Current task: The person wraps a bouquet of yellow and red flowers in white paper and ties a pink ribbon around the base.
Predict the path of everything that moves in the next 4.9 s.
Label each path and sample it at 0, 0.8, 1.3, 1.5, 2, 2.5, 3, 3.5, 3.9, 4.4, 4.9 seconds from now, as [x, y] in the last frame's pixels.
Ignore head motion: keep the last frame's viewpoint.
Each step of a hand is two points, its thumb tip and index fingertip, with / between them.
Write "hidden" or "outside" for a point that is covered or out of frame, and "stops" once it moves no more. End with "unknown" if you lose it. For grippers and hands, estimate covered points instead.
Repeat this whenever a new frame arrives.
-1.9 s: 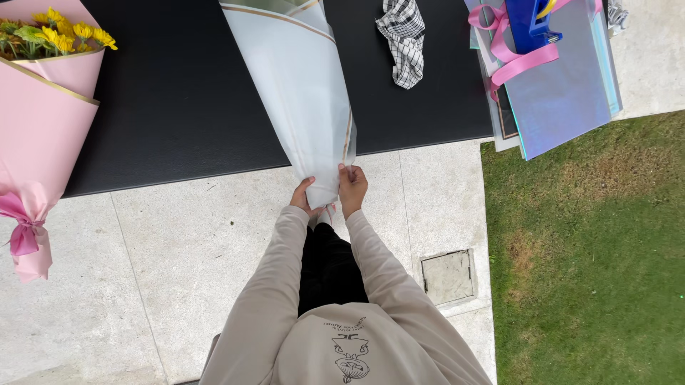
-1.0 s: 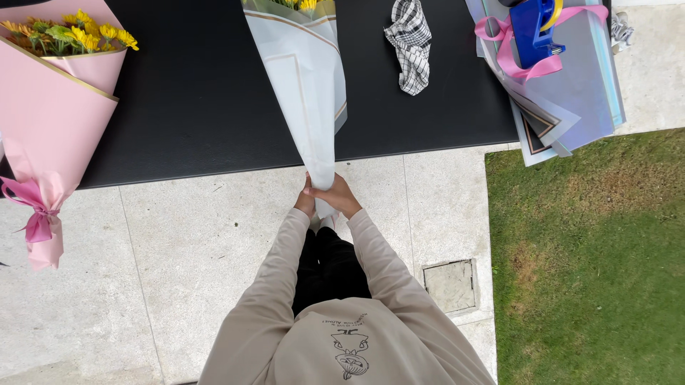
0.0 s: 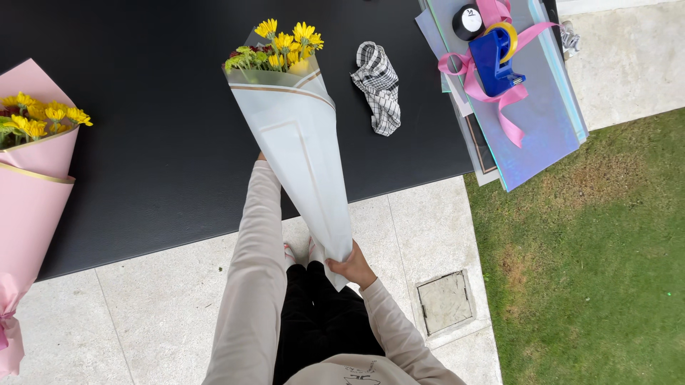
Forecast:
white-wrapped flower bouquet: [298, 144] [282, 143] [274, 118] [273, 118] [276, 121] [275, 130] [275, 126] [280, 125] [275, 129] [293, 133] [298, 138]
left hand: [266, 135]/[280, 133] [225, 139]/[237, 140] [320, 219]/[286, 215] [316, 218]/[284, 214] [317, 226]/[293, 216] [314, 221]/[288, 216] [292, 218]/[305, 217] [285, 226]/[297, 220] [281, 228]/[300, 222] [291, 206]/[303, 203] [241, 116]/[258, 112]
right hand: [324, 262]/[332, 241] [313, 248]/[319, 233] [283, 232]/[291, 216] [290, 235]/[297, 214] [299, 244]/[303, 232] [318, 223]/[316, 220] [336, 213]/[330, 213] [324, 221]/[327, 211] [307, 218]/[301, 221] [310, 248]/[315, 228] [336, 244]/[338, 227]

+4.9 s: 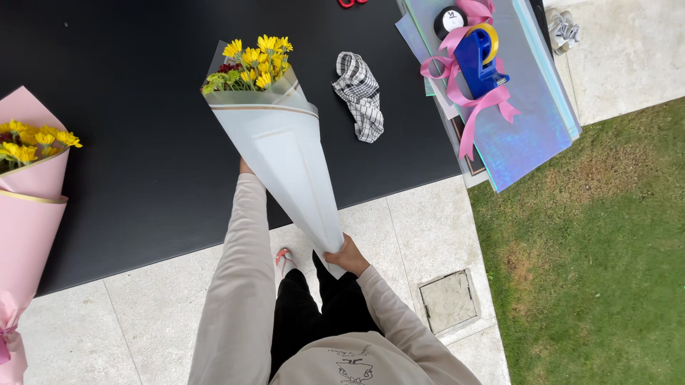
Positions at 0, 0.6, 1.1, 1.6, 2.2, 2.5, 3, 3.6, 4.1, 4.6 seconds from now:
white-wrapped flower bouquet: [280, 150] [280, 152] [277, 148] [266, 136] [267, 126] [280, 116] [301, 108] [299, 106] stops
pink ribbon: [478, 104] [478, 104] [478, 104] [478, 104] [478, 104] [478, 104] [478, 104] [468, 105] [441, 98] [422, 106]
left hand: [223, 131]/[240, 125] [313, 106]/[294, 102] [305, 72]/[290, 72] [329, 236]/[290, 229] [321, 220]/[305, 211] [331, 212]/[314, 202] [365, 193]/[342, 186] [360, 191]/[336, 186] [347, 202]/[328, 197] [353, 200]/[336, 193]
right hand: [322, 256]/[325, 238] [323, 242]/[324, 226] [320, 242]/[321, 231] [297, 235]/[299, 225] [326, 256]/[331, 240] [401, 218]/[396, 212] [489, 111]/[479, 113] [481, 119]/[486, 124] [397, 169]/[387, 169] [414, 162]/[411, 151]

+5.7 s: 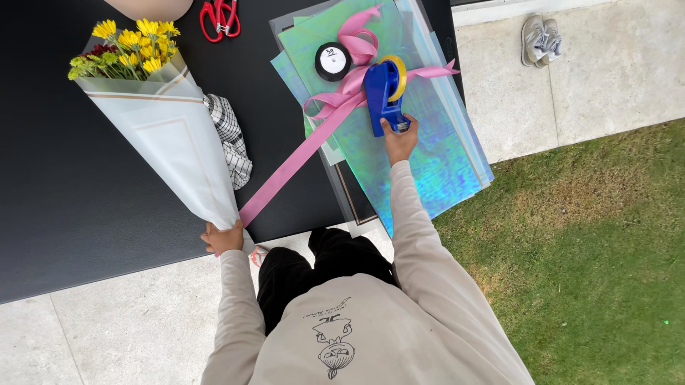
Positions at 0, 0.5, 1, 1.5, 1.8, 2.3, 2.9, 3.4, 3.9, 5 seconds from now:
white-wrapped flower bouquet: [168, 137] [165, 137] [167, 137] [164, 145] [141, 149] [93, 181] [73, 204] [64, 212] [79, 205] [48, 220]
pink ribbon: [323, 130] [326, 131] [327, 131] [325, 130] [274, 148] [239, 206] [201, 282] [211, 277] [204, 245] [216, 219]
blue tape dispenser: [385, 96] [401, 123] [401, 119] [395, 121] stops
left hand: [240, 226]/[223, 225] [238, 225]/[222, 224] [239, 226]/[222, 224] [246, 226]/[222, 226] [241, 223]/[229, 223] [223, 231]/[216, 221] [208, 242]/[209, 232] [206, 243]/[204, 232] [212, 244]/[208, 232] [171, 206]/[170, 209]
right hand: [381, 119]/[404, 114] [408, 142]/[427, 133] [391, 147]/[433, 126] [337, 117]/[340, 119] [279, 165]/[274, 161] [214, 214]/[218, 208] [201, 254]/[203, 252] [220, 257]/[219, 253] [218, 227]/[216, 225] [185, 242]/[195, 228]

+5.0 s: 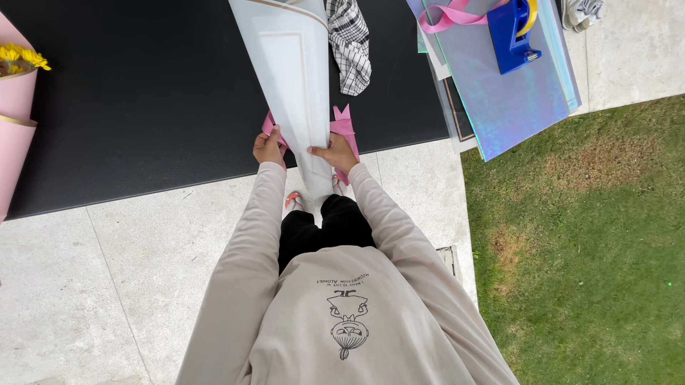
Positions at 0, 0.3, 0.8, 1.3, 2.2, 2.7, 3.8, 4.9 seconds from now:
pink ribbon: [340, 128] [279, 136] [293, 96] [335, 100] [312, 71] [300, 104] [307, 135] [302, 148]
left hand: [277, 126]/[273, 130] [264, 129]/[264, 128] [277, 106]/[269, 93] [317, 105]/[324, 103] [302, 74]/[310, 78] [303, 93]/[286, 82] [297, 126]/[299, 126] [230, 169]/[230, 168]
right hand: [307, 152]/[311, 141] [311, 151]/[323, 142] [342, 154]/[349, 152] [354, 109]/[339, 103] [330, 83]/[329, 66] [309, 104]/[300, 109] [316, 140]/[310, 142] [380, 123]/[374, 128]

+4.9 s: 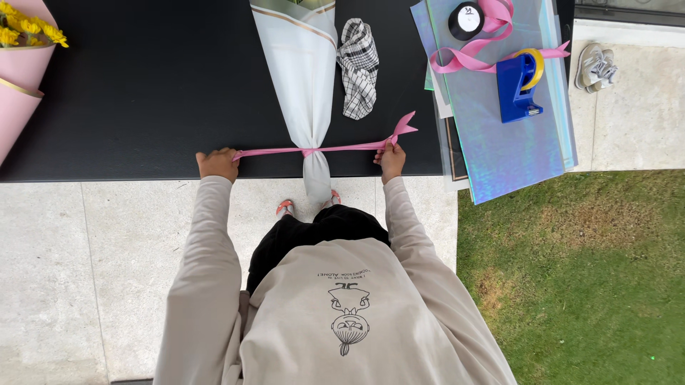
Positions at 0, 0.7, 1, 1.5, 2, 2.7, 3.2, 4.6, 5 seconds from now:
left hand: [235, 159]/[236, 158] [299, 154]/[296, 153] [300, 153]/[295, 151] [289, 146]/[291, 146] [278, 147]/[274, 147] [272, 122]/[281, 138] [289, 137]/[290, 137] [300, 137]/[297, 137] [297, 133]/[295, 134]
right hand: [390, 140]/[383, 144] [325, 157]/[325, 155] [328, 149]/[327, 145] [339, 148]/[342, 149] [343, 161]/[342, 159] [325, 140]/[323, 136] [318, 137]/[316, 131] [310, 137]/[310, 137] [313, 151]/[309, 145]

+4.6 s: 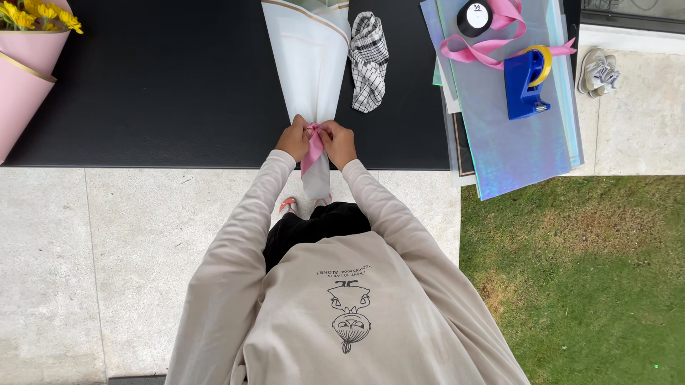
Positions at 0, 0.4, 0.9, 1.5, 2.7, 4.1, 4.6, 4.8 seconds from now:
white-wrapped flower bouquet: [308, 51] [308, 51] [308, 51] [308, 51] [308, 51] [272, 74] stops
pink ribbon: [314, 132] [315, 137] [313, 134] [319, 136] [308, 147] [232, 171] [232, 172] [227, 173]
left hand: [309, 129]/[306, 129] [306, 125]/[304, 126] [305, 127]/[304, 127] [302, 135]/[300, 136] [286, 150]/[277, 147] [233, 183]/[221, 170] [234, 173]/[220, 172] [227, 175]/[216, 171]
right hand: [319, 129]/[319, 129] [321, 145]/[317, 138] [318, 134]/[322, 133] [337, 126]/[332, 120] [365, 141]/[357, 133] [306, 61]/[301, 62] [303, 32]/[298, 35] [308, 46]/[306, 48]

